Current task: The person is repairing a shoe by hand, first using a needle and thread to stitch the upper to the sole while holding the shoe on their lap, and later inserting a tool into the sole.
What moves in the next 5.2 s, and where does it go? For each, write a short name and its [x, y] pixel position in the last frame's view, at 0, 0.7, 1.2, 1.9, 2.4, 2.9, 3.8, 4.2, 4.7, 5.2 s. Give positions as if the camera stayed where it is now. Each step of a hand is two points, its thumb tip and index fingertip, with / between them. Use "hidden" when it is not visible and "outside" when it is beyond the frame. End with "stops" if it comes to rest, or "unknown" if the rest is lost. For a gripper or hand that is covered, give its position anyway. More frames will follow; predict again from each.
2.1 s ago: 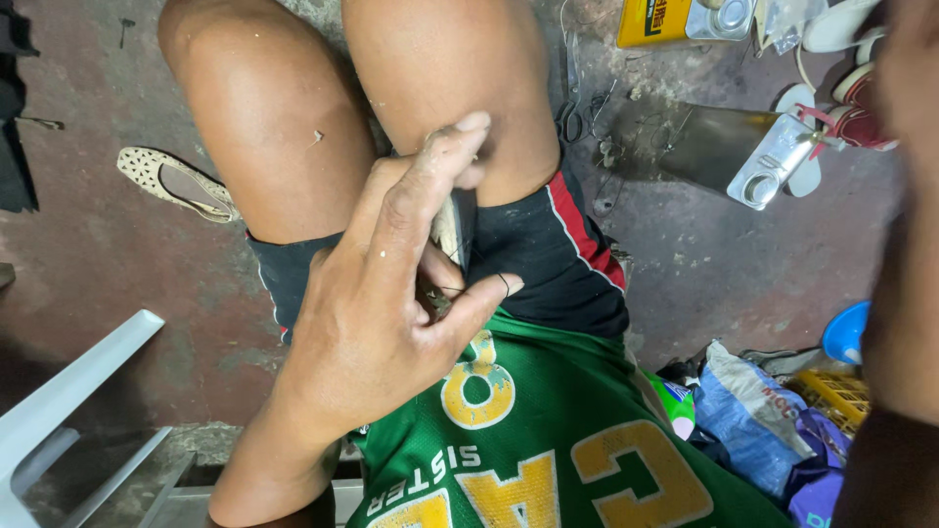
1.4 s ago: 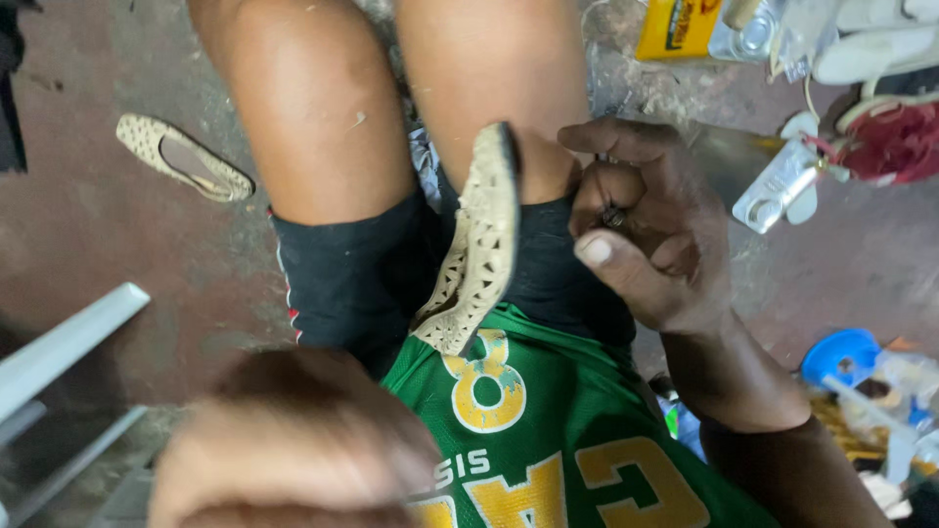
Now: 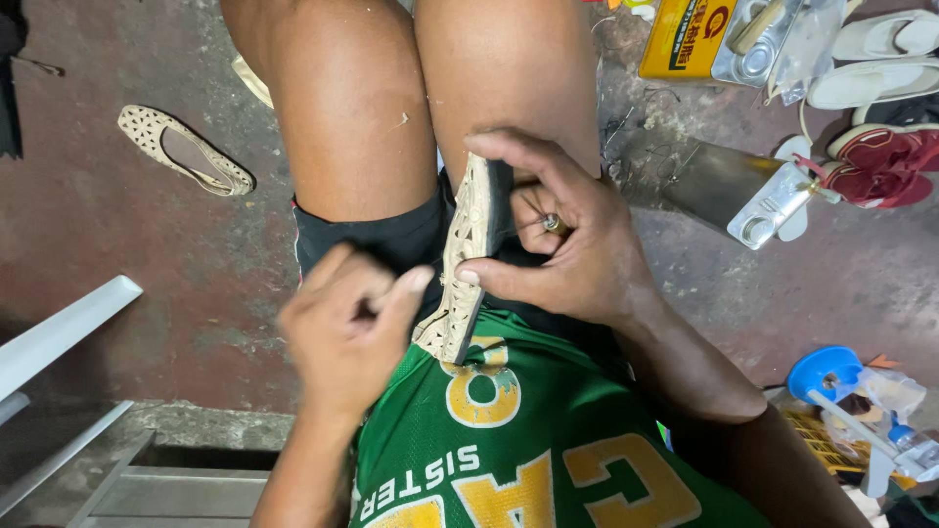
beige cut-out flat shoe with black sole: [469, 257] [468, 259] [473, 247] [474, 245] [471, 244] [471, 250] [452, 247] [456, 268] [455, 261] [462, 242]
wooden-handled stitching awl: [552, 224] [556, 225] [566, 252] [549, 250] [611, 236] [570, 209] [612, 215] [498, 261] [501, 255] [521, 236]
black sewing thread: [537, 223] [542, 208] [513, 247] [524, 246] [577, 236] [575, 201] [548, 152] [584, 206] [580, 194] [580, 179]
left hand: [406, 281]/[373, 307] [406, 287]/[394, 238] [448, 246]/[437, 287] [455, 264]/[425, 280] [468, 257]/[461, 271] [475, 265]/[426, 287] [431, 293]/[437, 222] [435, 304]/[443, 233] [454, 308]/[455, 245] [472, 298]/[460, 247]
right hand: [471, 275]/[484, 139] [497, 279]/[503, 143] [516, 314]/[559, 131] [507, 283]/[526, 256] [623, 212]/[609, 232] [550, 215]/[556, 241] [609, 162]/[586, 139] [518, 275]/[494, 247] [526, 272]/[491, 237] [546, 256]/[506, 219]

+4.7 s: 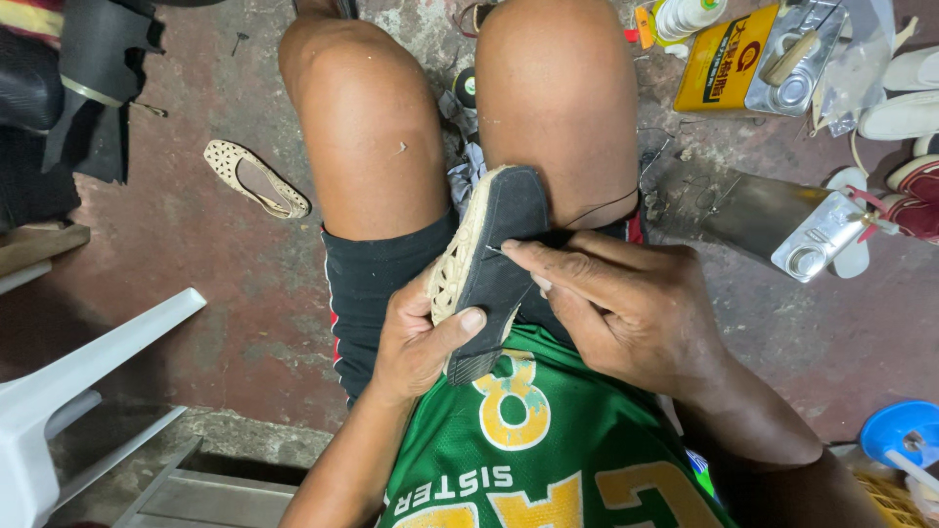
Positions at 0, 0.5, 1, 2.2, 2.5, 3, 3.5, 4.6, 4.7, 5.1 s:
beige cut-out flat shoe with black sole: [484, 268] [489, 253] [499, 245] [527, 282] [549, 276] [531, 281] [534, 271] [514, 262] stops
wooden-handled stitching awl: [525, 261] [546, 246] [545, 242] [651, 264] [663, 262] [666, 258] [635, 269] [554, 248] [551, 248] [600, 233]
black sewing thread: [602, 207] [603, 195] [597, 196] [395, 270] [499, 209] [505, 265] hidden [605, 198] [606, 194] [573, 234]
left hand: [482, 316]/[486, 257] [500, 307]/[490, 259] [498, 302]/[500, 262] [251, 272]/[250, 269] [486, 293]/[471, 234] [490, 273]/[476, 262] [505, 262]/[524, 283] [502, 265]/[521, 236] [500, 266]/[518, 239] [487, 250]/[509, 237]
right hand: [549, 279]/[516, 243] [570, 266]/[532, 229] [587, 263]/[543, 228] [610, 265]/[600, 251] [621, 270]/[613, 253] [629, 268]/[617, 253] [609, 270]/[586, 253] [588, 266]/[577, 252] [574, 265]/[577, 256] [560, 258]/[640, 232]

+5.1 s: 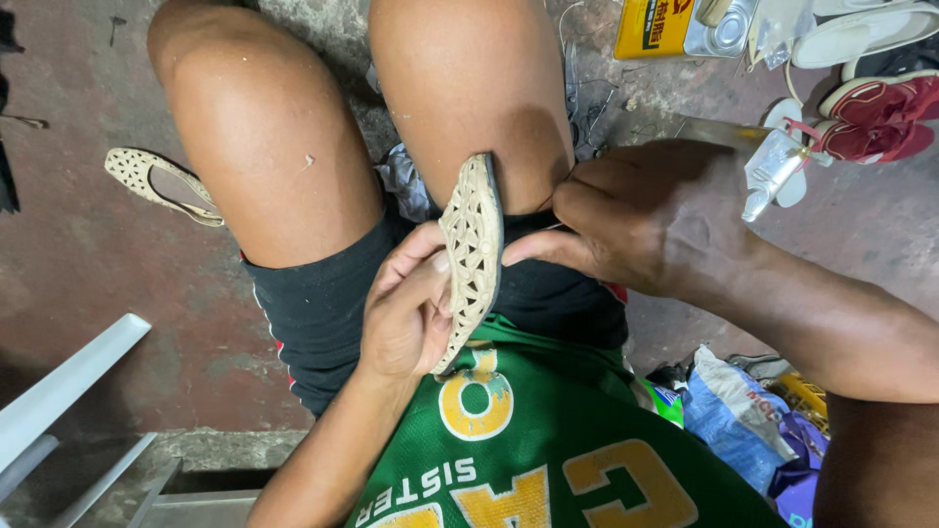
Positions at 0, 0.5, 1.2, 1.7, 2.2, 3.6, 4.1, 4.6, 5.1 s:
beige cut-out flat shoe with black sole: [471, 261] [464, 268] [500, 270] [483, 262] [481, 266] [453, 279] [447, 279] [470, 263] [445, 272]
wooden-handled stitching awl: [558, 227] [568, 234] [581, 244] [576, 251] hidden [524, 243] [525, 240] [535, 243] [565, 245]
black sewing thread: [528, 232] [540, 206] [487, 265] [542, 307] [528, 309] [510, 240] [513, 220] [511, 217] [480, 244]
left hand: [441, 253]/[463, 236] [418, 282]/[410, 250] [476, 286]/[480, 217] [546, 310]/[524, 168] [546, 316]/[500, 162] [407, 300]/[381, 326] [206, 306]/[203, 318] [444, 277]/[424, 311] [430, 272]/[441, 290]
right hand: [518, 259]/[599, 222] [578, 244]/[660, 216] [530, 281]/[530, 248] [543, 238]/[552, 223] [795, 94]/[822, 29] [462, 296]/[450, 160] [466, 295]/[445, 160] [476, 304]/[482, 143] [482, 323]/[501, 160]

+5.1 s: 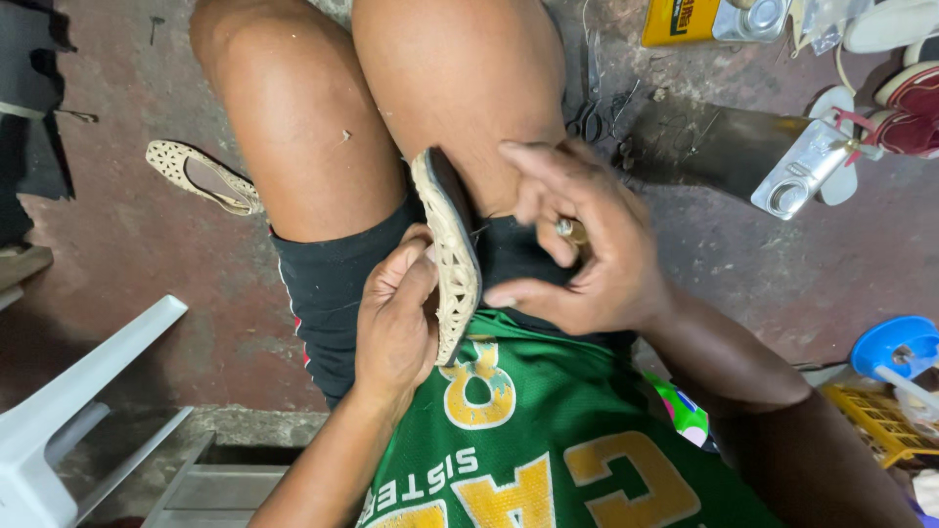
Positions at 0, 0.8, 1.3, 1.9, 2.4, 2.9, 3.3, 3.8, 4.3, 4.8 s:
beige cut-out flat shoe with black sole: [452, 257] [457, 255] [464, 262] [461, 249] [444, 268] [444, 271] [443, 261] [449, 241] [454, 236] [457, 237]
wooden-handled stitching awl: [568, 229] [586, 217] hidden hidden [626, 194] [466, 254] [478, 236] [499, 218] [492, 213] [572, 216]
black sewing thread: [484, 227] [562, 212] [543, 154] [556, 142] [531, 161] [532, 167] [535, 144] [539, 135] [553, 124] hidden
left hand: [437, 256]/[446, 274] [462, 259]/[457, 274] [474, 263]/[435, 295] [499, 308]/[471, 261] [408, 321]/[430, 218] [417, 329]/[440, 225] [439, 317]/[446, 229] [454, 299]/[456, 227] [456, 296]/[456, 232] [467, 291]/[468, 231]
right hand: [482, 306]/[502, 139] [598, 183]/[580, 203] [523, 168]/[532, 200] [514, 153]/[505, 177] [633, 150]/[599, 127] [496, 263]/[455, 233] [510, 257]/[473, 220] [521, 233]/[492, 202] [509, 225]/[486, 201] [475, 208]/[492, 203]

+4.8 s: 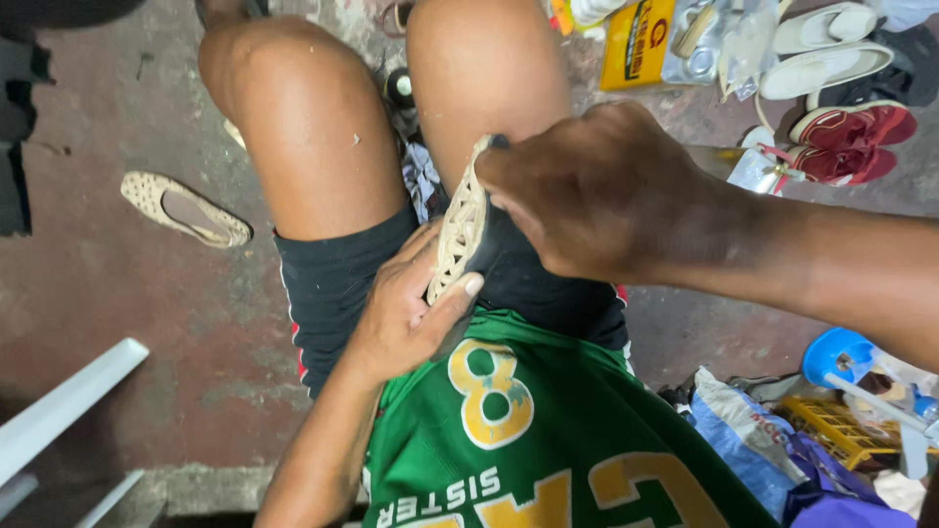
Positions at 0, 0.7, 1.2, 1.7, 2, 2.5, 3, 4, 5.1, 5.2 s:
beige cut-out flat shoe with black sole: [464, 235] [520, 242] [529, 248] [549, 234] [515, 230] [511, 226] [505, 226] [502, 237] [526, 218] [538, 213]
wooden-handled stitching awl: [575, 204] [655, 210] [660, 200] [652, 201] [635, 205] [573, 219] [557, 217] [581, 194] [603, 209] [612, 217]
black sewing thread: hidden hidden [476, 233] [528, 198] [558, 178] [605, 146] [589, 150] [568, 197] hidden hidden
left hand: [474, 286]/[474, 229] [271, 276]/[225, 242] [458, 246]/[445, 231] [471, 282]/[466, 269] [453, 250]/[463, 253] [491, 232]/[509, 213] [485, 237]/[504, 207] [475, 245]/[491, 217] [541, 233]/[539, 196] [552, 247]/[559, 180]
right hand: [495, 192]/[512, 185] [618, 216]/[612, 212] [625, 211]/[629, 209] [620, 214]/[622, 213] [596, 211]/[584, 202] [585, 218]/[564, 205] [574, 218]/[562, 207] [562, 223]/[630, 192] [557, 249]/[558, 194] [559, 244]/[568, 229]

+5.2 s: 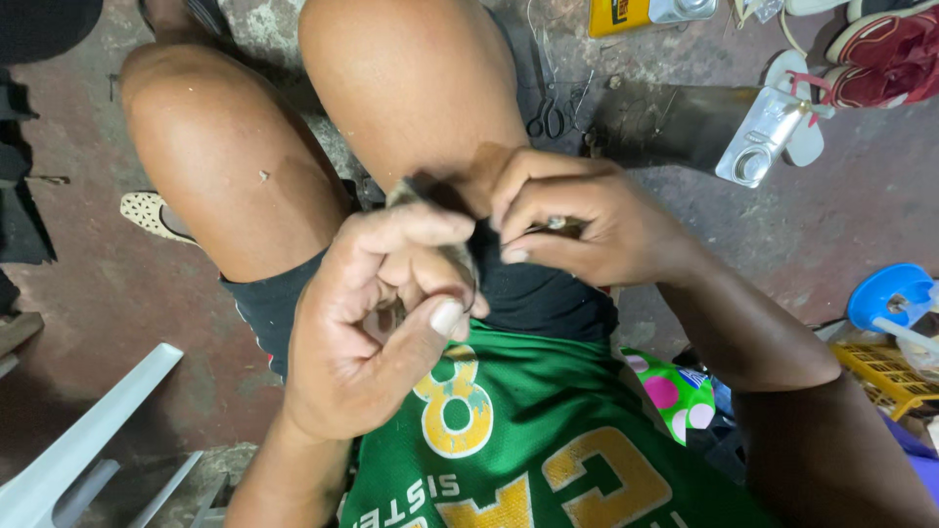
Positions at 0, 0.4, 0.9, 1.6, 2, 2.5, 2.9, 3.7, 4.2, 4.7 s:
beige cut-out flat shoe with black sole: [440, 257] [419, 218] [450, 273] [452, 283] [402, 293] [382, 295] [375, 291] [403, 265] [402, 268] [419, 273]
wooden-handled stitching awl: [559, 224] [574, 277] [583, 258] [597, 230] [452, 238] [434, 243] [420, 241] [485, 232] [453, 215] [497, 174]
black sewing thread: hidden [474, 296] [512, 319] [417, 282] [422, 224] [416, 231] [512, 177] [441, 214] [436, 216] [503, 149]
left hand: [463, 289]/[457, 217] [527, 306]/[503, 192] [521, 315]/[465, 196] [422, 285]/[395, 244] [361, 291]/[356, 267] [333, 308]/[341, 295] [281, 334]/[291, 356] [375, 274]/[390, 302] [400, 279]/[400, 295] [410, 284]/[413, 287]
right hand: [504, 260]/[511, 243] [522, 285]/[525, 262] unknown

